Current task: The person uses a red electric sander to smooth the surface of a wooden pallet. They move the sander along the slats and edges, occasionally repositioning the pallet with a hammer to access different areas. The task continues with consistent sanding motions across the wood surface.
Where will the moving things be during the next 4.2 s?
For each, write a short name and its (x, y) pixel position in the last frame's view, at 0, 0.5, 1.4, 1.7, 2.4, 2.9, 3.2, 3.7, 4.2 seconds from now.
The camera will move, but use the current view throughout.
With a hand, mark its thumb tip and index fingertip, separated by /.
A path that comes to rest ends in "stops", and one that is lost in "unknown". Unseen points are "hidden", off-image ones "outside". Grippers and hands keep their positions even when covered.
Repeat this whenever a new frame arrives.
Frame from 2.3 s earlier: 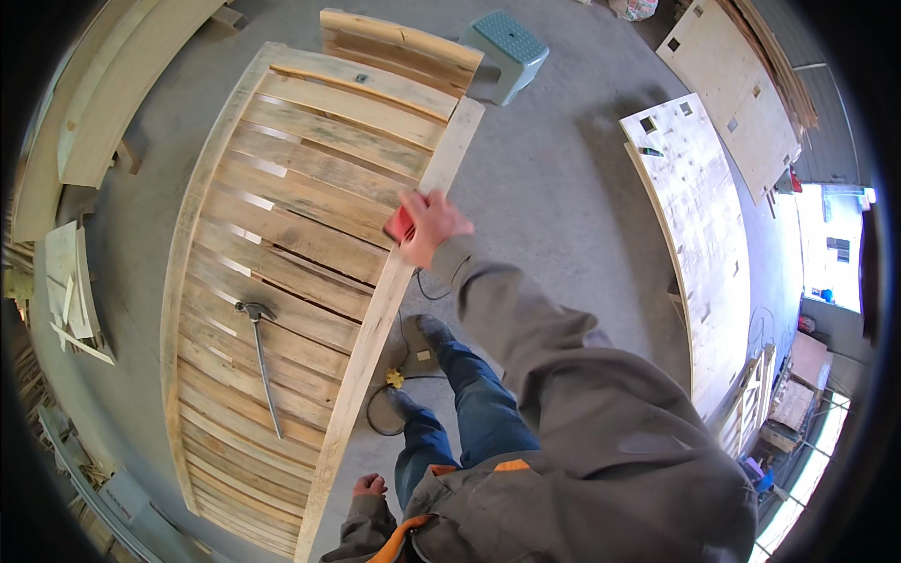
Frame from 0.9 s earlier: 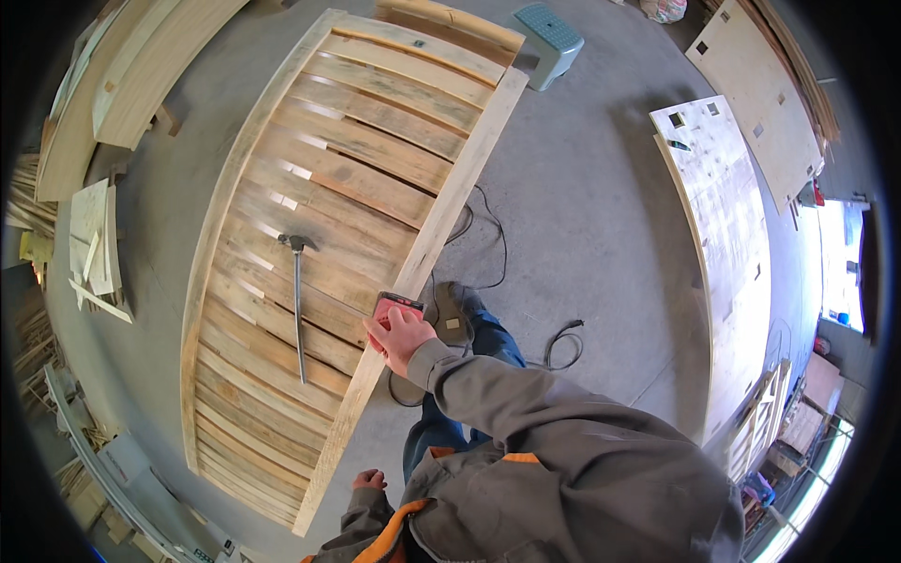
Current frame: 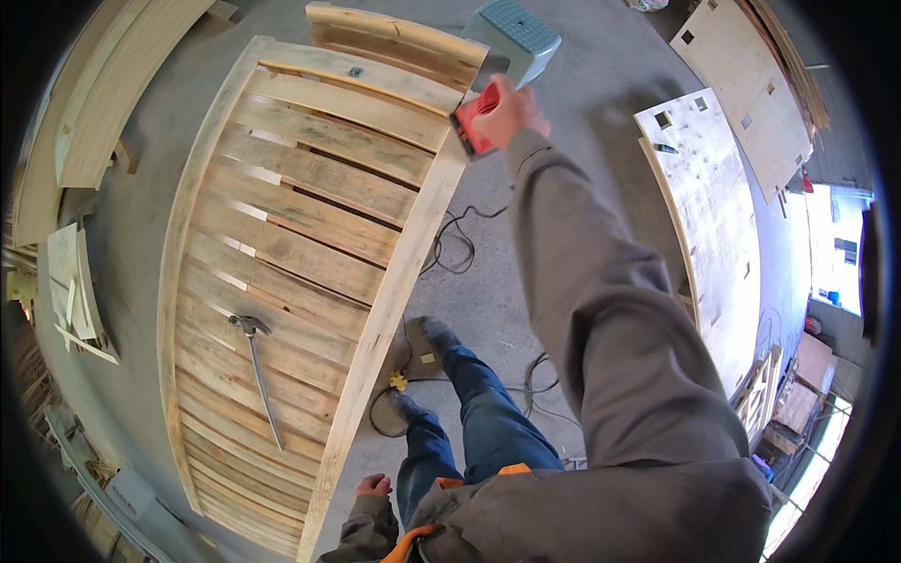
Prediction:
red electric sander: (479, 121) (429, 211) (406, 285) (460, 183) (445, 260) (463, 223) (499, 148) (491, 156) (417, 318)
left hand: (385, 478)/(381, 475) (377, 483)/(374, 480) (364, 494)/(360, 490) (367, 479)/(362, 475) stops
right hand: (473, 111)/(494, 81) (431, 214)/(442, 173) (408, 307)/(419, 267) (464, 191)/(493, 160) (451, 268)/(476, 251) (476, 227)/(495, 214) (513, 145)/(525, 140) (507, 155)/(519, 148) (428, 328)/(451, 307)

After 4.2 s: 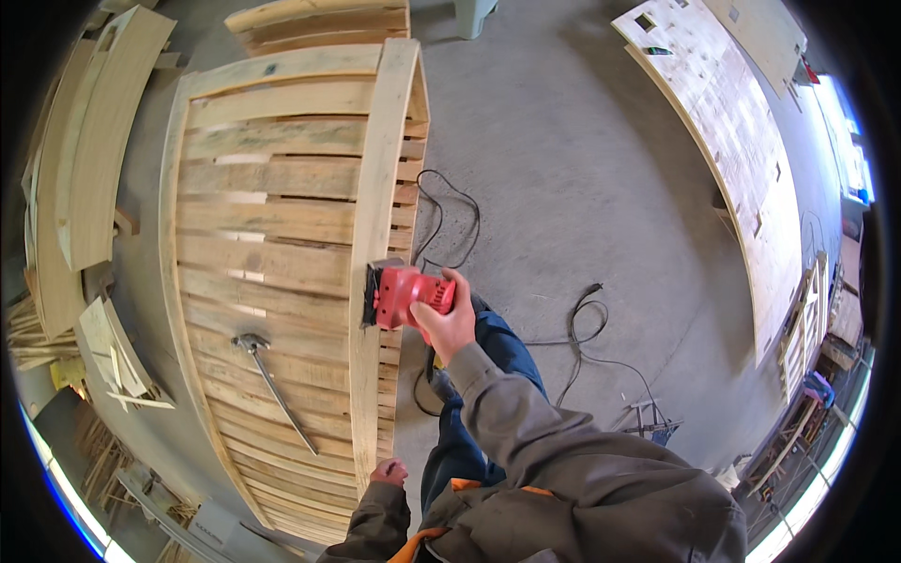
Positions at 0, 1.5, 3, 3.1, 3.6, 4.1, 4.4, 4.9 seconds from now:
red electric sander: (405, 296) (448, 77) (421, 277) (424, 241) (419, 97) (367, 289) (354, 385) (340, 277)
left hand: (403, 466)/(401, 462) (404, 463)/(401, 460) (423, 492)/(421, 488) (425, 484)/(423, 479) (425, 472)/(423, 467) (427, 478)/(426, 472) (425, 498)/(425, 493) (438, 479)/(438, 475)
right hand: (417, 305)/(443, 275) (467, 69)/(468, 67) (428, 288)/(458, 255) (431, 249)/(462, 216) (420, 92)/(441, 51) (380, 302)/(362, 261) (364, 402)/(340, 381) (353, 287)/(328, 247)

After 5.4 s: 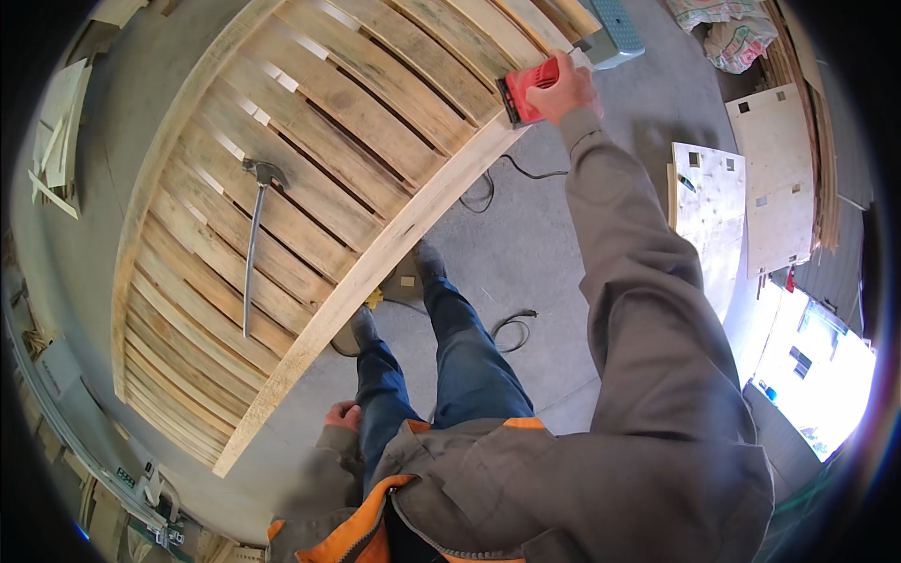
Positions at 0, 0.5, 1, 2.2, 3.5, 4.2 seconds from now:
red electric sander: (529, 91) (389, 241) (381, 243) (442, 178) (551, 81) (485, 153)
left hand: (356, 408)/(353, 403) (335, 413)/(333, 407) (328, 422)/(325, 418) (355, 404)/(351, 399) (414, 398)/(408, 394) (418, 387)/(410, 383)
right hand: (531, 90)/(551, 54) (392, 263)/(388, 222) (381, 265)/(375, 227) (446, 193)/(452, 142) (550, 77)/(565, 48) (495, 158)/(498, 112)

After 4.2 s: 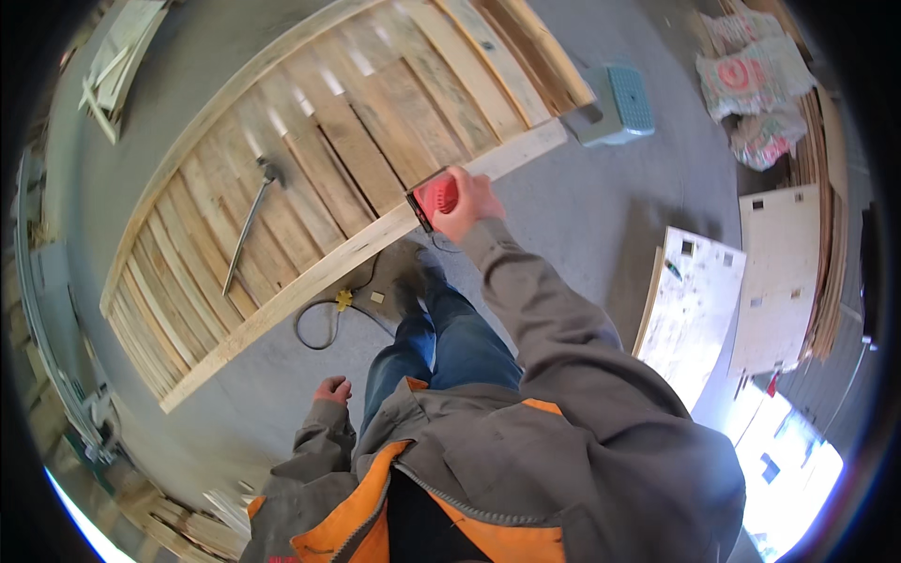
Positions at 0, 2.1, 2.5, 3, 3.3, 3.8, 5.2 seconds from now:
red electric sander: (436, 198) (436, 193) (532, 144) (432, 194) (361, 243) (305, 285) (302, 291)
left hand: (345, 381)/(341, 377) (375, 408)/(375, 405) (447, 395)/(441, 392) (474, 402)/(471, 400) (492, 403)/(490, 401) (511, 397)/(512, 395) (487, 395)/(490, 392)
right hand: (445, 204)/(456, 165) (442, 206)/(436, 171) (536, 154)/(536, 117) (447, 209)/(426, 174) (379, 250)/(348, 227) (314, 288)/(285, 272) (317, 291)/(281, 281)

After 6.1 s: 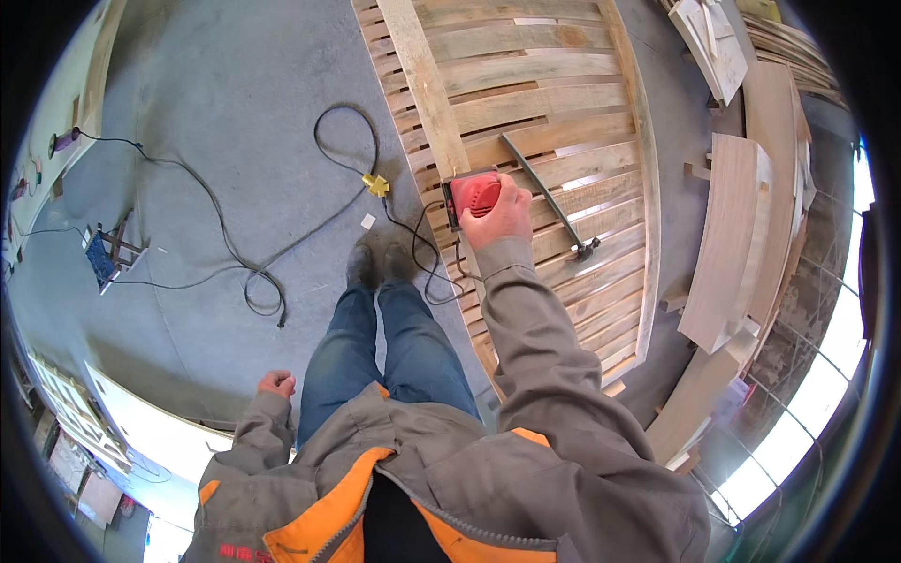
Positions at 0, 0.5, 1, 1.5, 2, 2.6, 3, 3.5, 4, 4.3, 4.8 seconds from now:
red electric sander: (474, 197) (494, 245) (511, 278) (511, 275) (509, 274) (511, 275) (512, 276) (511, 278) (507, 283) stops
metal claw hammer: (548, 196) (548, 196) (548, 196) (548, 196) (548, 196) (548, 196) (548, 196) (548, 196) (546, 202) (540, 217) (405, 220)
left hand: (290, 380)/(287, 375) (349, 284)/(337, 273) (434, 174)/(426, 158) (441, 170)/(441, 165) (422, 181)/(411, 169) (442, 170)/(426, 160) (444, 170)/(426, 160) (477, 173)/(486, 142) (539, 193)/(538, 190) (522, 215)/(513, 205) (384, 280)/(377, 288)
right hand: (469, 210)/(500, 174) (487, 265)/(515, 231) (502, 297)/(534, 269) (504, 294)/(537, 264) (503, 293)/(537, 262) (507, 294)/(540, 264) (506, 294)/(541, 265) (501, 297)/(538, 269) (495, 303)/(529, 279) stops

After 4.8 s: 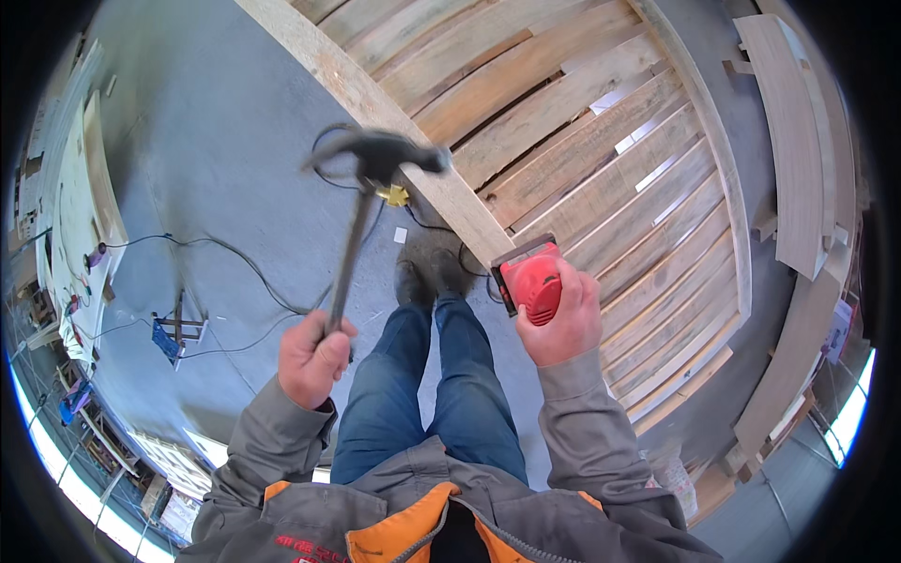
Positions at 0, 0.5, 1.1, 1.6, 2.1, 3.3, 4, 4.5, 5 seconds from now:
metal claw hammer: (353, 245) (361, 240) (357, 228) (328, 209) (352, 230) (368, 240) (328, 212) (376, 244) (381, 242)
left hand: (343, 327)/(348, 335) (353, 293)/(362, 311) (345, 283)/(353, 301) (331, 279)/(336, 301) (340, 285)/(341, 301) (358, 286)/(349, 297) (352, 279)/(348, 294) (367, 291)/(360, 303) (371, 292)/(364, 303)
right hand: (529, 307)/(560, 260) (527, 310)/(557, 262) (529, 310)/(561, 263) (533, 307)/(565, 261) (534, 306)/(565, 259) (537, 306)/(569, 258) (541, 305)/(573, 257) stops

